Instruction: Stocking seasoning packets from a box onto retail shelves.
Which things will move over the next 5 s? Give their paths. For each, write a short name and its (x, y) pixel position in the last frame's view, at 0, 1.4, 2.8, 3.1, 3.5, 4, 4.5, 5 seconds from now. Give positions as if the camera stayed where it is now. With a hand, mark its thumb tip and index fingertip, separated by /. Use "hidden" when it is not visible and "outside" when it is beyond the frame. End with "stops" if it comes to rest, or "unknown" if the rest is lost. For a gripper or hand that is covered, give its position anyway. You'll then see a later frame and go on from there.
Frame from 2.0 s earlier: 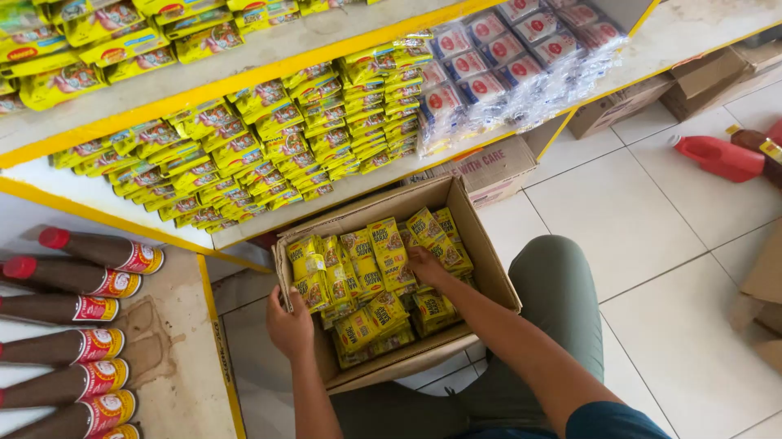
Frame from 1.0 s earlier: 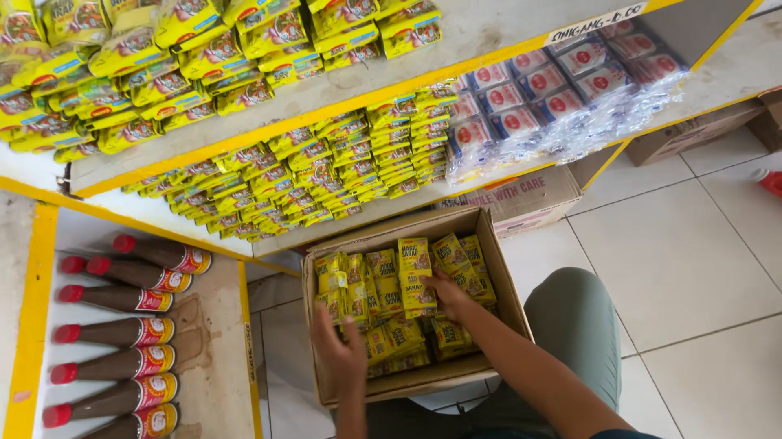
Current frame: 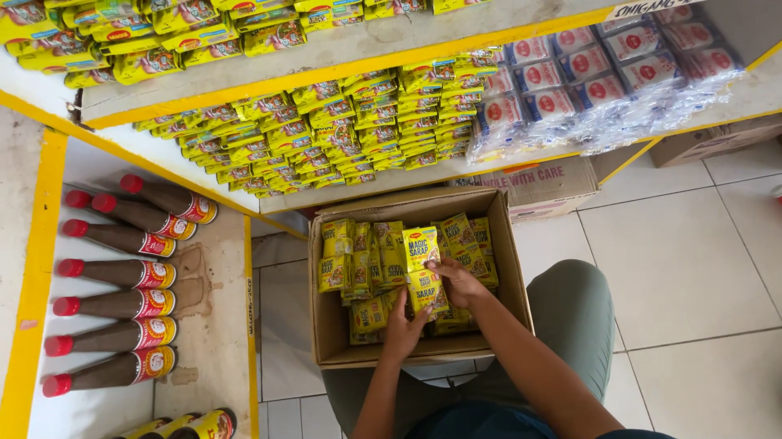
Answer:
yellow Magic Sarap sachet bundle: (424, 271) (446, 270) (465, 243) (518, 119) outside outside outside outside
left hand: (429, 306)/(414, 282) (445, 313)/(438, 286) (458, 303)/(428, 265) (505, 211)/(466, 158) outside outside outside outside
right hand: (429, 263)/(418, 262) (458, 239)/(431, 240) (487, 239)/(475, 219) (546, 134)/(552, 80) outside outside outside outside

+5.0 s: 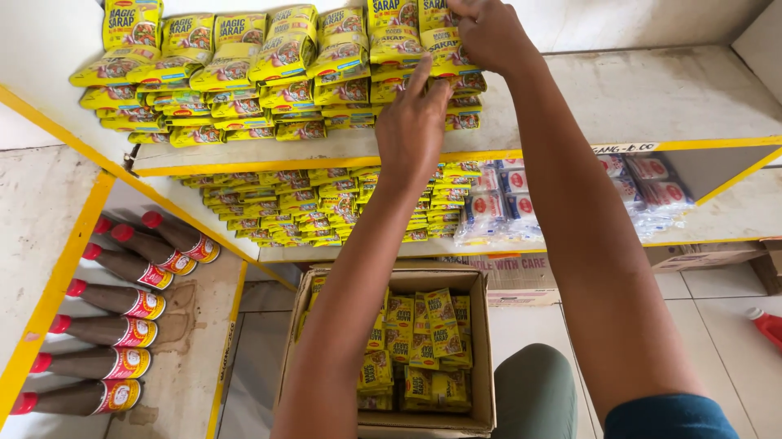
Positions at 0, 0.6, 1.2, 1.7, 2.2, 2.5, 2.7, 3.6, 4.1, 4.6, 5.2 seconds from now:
yellow Magic Sarap sachet bundle: (435, 387) (435, 387) (435, 387) (435, 387) (420, 371) (417, 379) (417, 380) (402, 353) (413, 351) (497, 267) (513, 61)
left hand: (445, 91)/(440, 92) (436, 97)/(439, 77) (398, 315)/(394, 302) (406, 346)/(410, 341) (400, 348)/(401, 342) (392, 347)/(390, 342) (392, 349)/(391, 344) (390, 337)/(401, 330) (400, 333)/(409, 324) (463, 245)/(459, 230) (501, 27)/(497, 61)
right hand: (466, 18)/outside (481, 15)/(476, 15) (450, 290)/(434, 271) (446, 325)/(439, 319) (445, 383)/(446, 377) (444, 385)/(447, 363) (441, 391)/(446, 363) (430, 348)/(430, 347) (444, 368)/(437, 350) (534, 314)/(521, 274) (542, 96)/(532, 80)

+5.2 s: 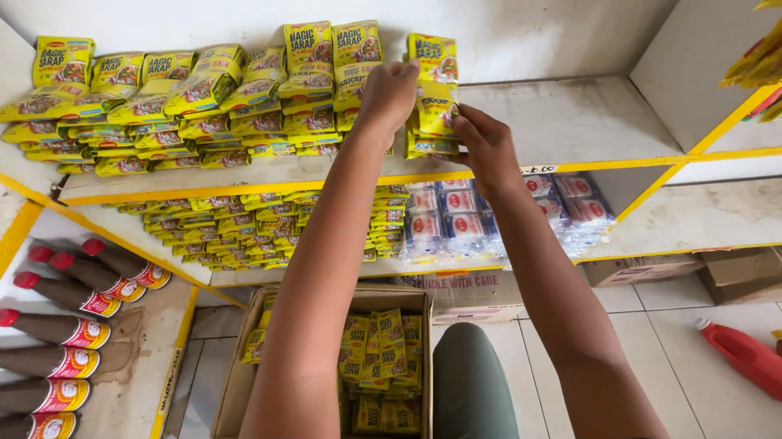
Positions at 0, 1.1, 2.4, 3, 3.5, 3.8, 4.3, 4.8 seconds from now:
yellow Magic Sarap sachet bundle: (433, 88) (406, 85) (434, 122) stops
yellow Magic Sarap sachet bundle: (259, 332) (259, 332) (283, 337) (287, 348) (287, 352) (299, 340) (431, 172) (432, 72)
left hand: (418, 58)/(419, 88) (407, 80)/(417, 81) (255, 355)/(251, 346) (272, 362)/(271, 361) (274, 377)/(268, 362) (281, 375)/(269, 349) (407, 208)/(394, 171) (422, 86)/(408, 92)
right hand: (459, 118)/(452, 104) (433, 96)/(434, 99) (296, 345)/(296, 334) (295, 347)/(305, 334) (307, 357)/(310, 340) (326, 347)/(326, 319) (463, 185)/(462, 159) (458, 71)/(451, 70)

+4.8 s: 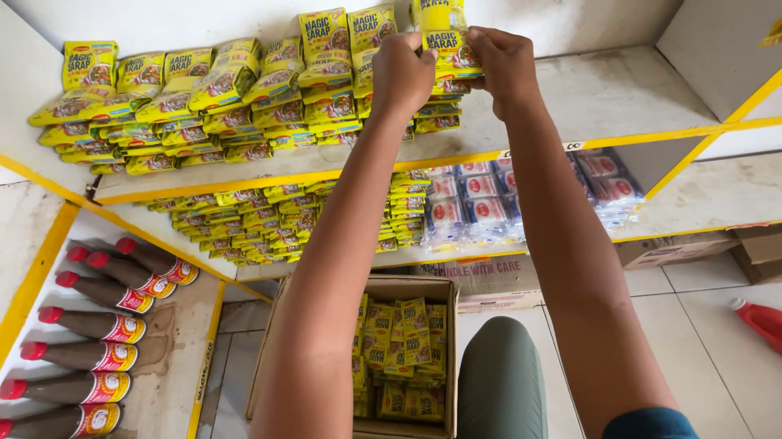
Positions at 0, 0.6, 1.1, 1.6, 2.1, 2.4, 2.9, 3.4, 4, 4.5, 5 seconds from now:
yellow Magic Sarap sachet bundle: (445, 34) (431, 43) (429, 45) (433, 58) stops
yellow Magic Sarap sachet bundle: hidden hidden hidden (323, 341) (323, 341) (324, 347) (328, 345) (332, 343) (330, 328) (408, 274) (529, 146)
left hand: (436, 49)/(421, 57) (428, 72)/(428, 68) (424, 74)/(428, 73) (352, 159)/(345, 132) (309, 351)/(303, 347) (313, 358)/(310, 355) (334, 360)/(328, 363) (334, 369)/(327, 357) (329, 375)/(322, 348) (398, 335)/(390, 295) (494, 208)/(492, 185)
right hand: (472, 31)/(465, 32) (456, 35)/(450, 42) (454, 39)/(448, 50) (501, 53)/(486, 59) (400, 308)/(387, 301) (356, 351)/(356, 343) (352, 356)/(349, 348) (353, 355)/(355, 340) (368, 357)/(368, 326) (453, 320)/(458, 280) (556, 200)/(567, 163)

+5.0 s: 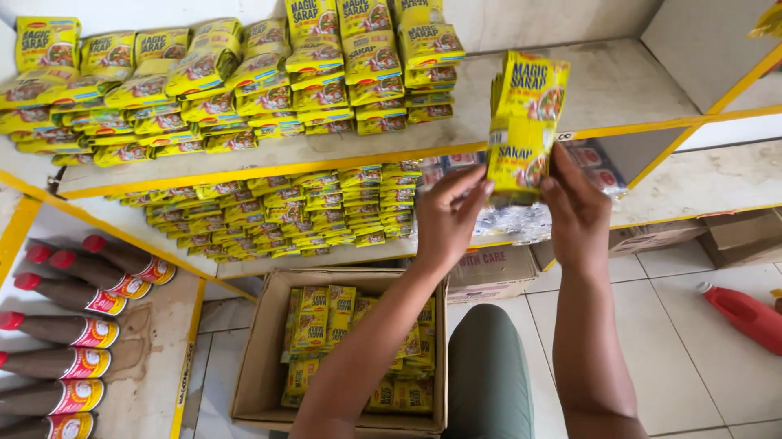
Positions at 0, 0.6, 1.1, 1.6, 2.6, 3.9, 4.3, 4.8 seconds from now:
yellow Magic Sarap sachet bundle: (525, 124) (492, 53) (480, 52) (482, 56) hidden hidden hidden hidden
yellow Magic Sarap sachet bundle: hidden hidden hidden hidden (336, 389) (325, 378) (331, 380) (323, 359)
left hand: (488, 187)/(486, 165) (477, 85)/(471, 75) (491, 114)/(466, 89) (489, 121)/(468, 94) (317, 375)/(307, 371) (308, 388)/(318, 381) (317, 378)/(324, 376) (309, 367)/(317, 359)
right hand: (546, 181)/(557, 146) (520, 69)/(515, 57) (505, 63)/(498, 58) (507, 61)/(498, 58) (369, 377)/(367, 373) (341, 363)/(348, 367) (343, 368)/(345, 371) (351, 369)/(361, 350)

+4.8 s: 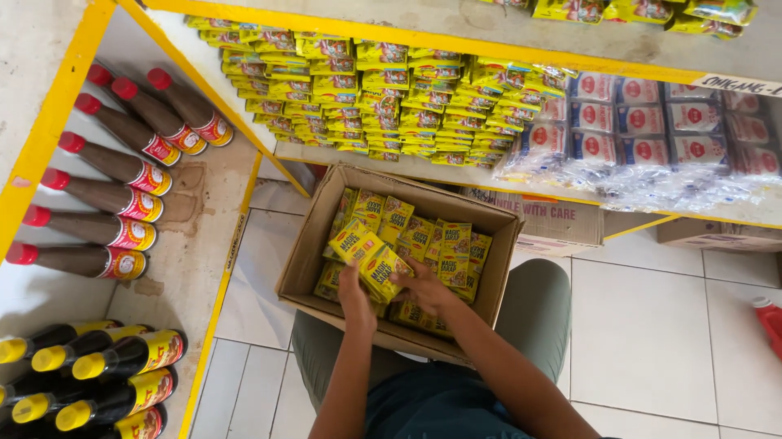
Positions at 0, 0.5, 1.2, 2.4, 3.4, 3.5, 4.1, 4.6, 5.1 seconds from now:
yellow Magic Sarap sachet bundle: (370, 260) (395, 249) (438, 243) outside outside outside outside outside hidden
left hand: (350, 263)/(357, 257) (377, 248)/(386, 246) (423, 244)/(424, 230) (699, 119)/(707, 71) outside (697, 2)/outside outside (536, 146)/(542, 121) (388, 265)/(390, 260)
right hand: (392, 276)/(399, 260) (414, 275)/(412, 259) (463, 274)/(461, 249) outside outside outside outside (752, 138)/(744, 102) (437, 257)/(429, 253)

